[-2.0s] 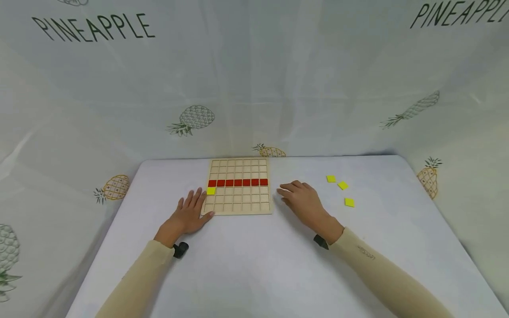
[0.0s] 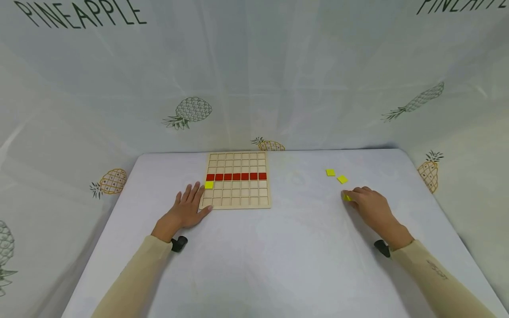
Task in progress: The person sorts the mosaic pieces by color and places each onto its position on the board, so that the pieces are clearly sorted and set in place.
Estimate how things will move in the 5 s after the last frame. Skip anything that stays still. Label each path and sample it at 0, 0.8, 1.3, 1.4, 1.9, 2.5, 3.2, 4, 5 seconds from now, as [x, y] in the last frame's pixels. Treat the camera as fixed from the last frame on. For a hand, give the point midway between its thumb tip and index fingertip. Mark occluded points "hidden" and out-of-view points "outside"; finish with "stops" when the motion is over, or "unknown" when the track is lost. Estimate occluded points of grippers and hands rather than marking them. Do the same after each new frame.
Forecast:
yellow square tile: [348, 197] [343, 198] [323, 195] [318, 195] [285, 193] [248, 189] [220, 185] stops
right hand: [352, 201] [347, 202] [328, 197] [323, 197] [288, 196] [250, 191] [219, 187] stops

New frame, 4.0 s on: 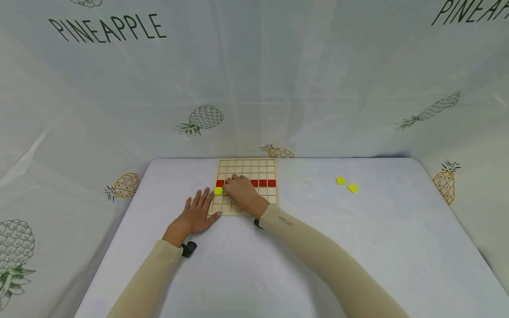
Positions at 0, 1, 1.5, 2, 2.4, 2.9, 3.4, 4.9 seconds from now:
right hand: [228, 193] [230, 196] [245, 197] [280, 192] [313, 193] [350, 191] [356, 191] [355, 190]

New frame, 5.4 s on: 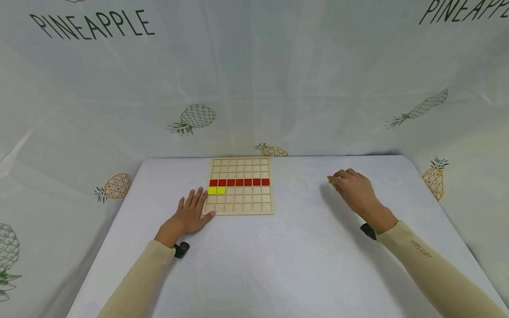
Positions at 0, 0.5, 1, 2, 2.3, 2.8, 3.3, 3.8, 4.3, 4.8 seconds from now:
yellow square tile: [331, 179] [310, 179] [284, 179] [240, 183] [233, 186] [229, 189] stops
right hand: [336, 184] [314, 184] [287, 184] [241, 189] [234, 191] [232, 192] [229, 193] [232, 195] [236, 199] [263, 193]

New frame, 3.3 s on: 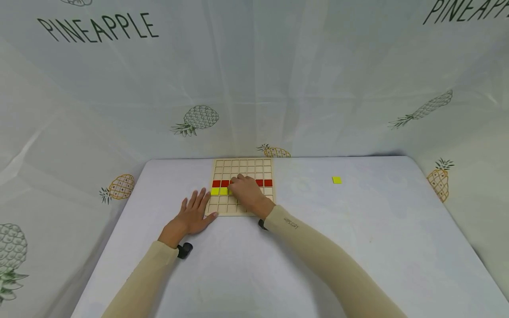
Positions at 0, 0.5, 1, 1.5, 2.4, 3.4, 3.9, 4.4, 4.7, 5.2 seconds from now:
yellow square tile: [336, 179] [336, 179] [336, 179] [336, 179] hidden [335, 180] [334, 181] [333, 183] [325, 182] [300, 186]
right hand: [232, 193] [234, 196] [239, 200] [266, 194] [330, 187] [340, 183] [341, 185] [339, 184] [329, 183] [304, 187]

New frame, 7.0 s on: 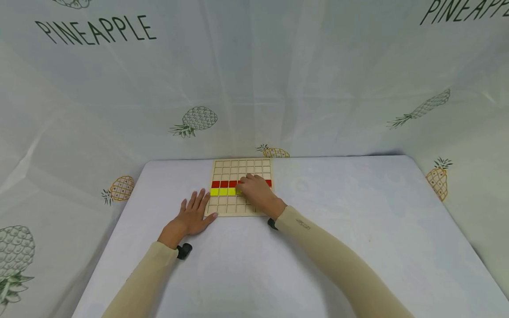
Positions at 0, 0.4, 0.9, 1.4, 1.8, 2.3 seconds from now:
right hand: [240, 193] [240, 194] [245, 198] [251, 198] [267, 197] [298, 195]

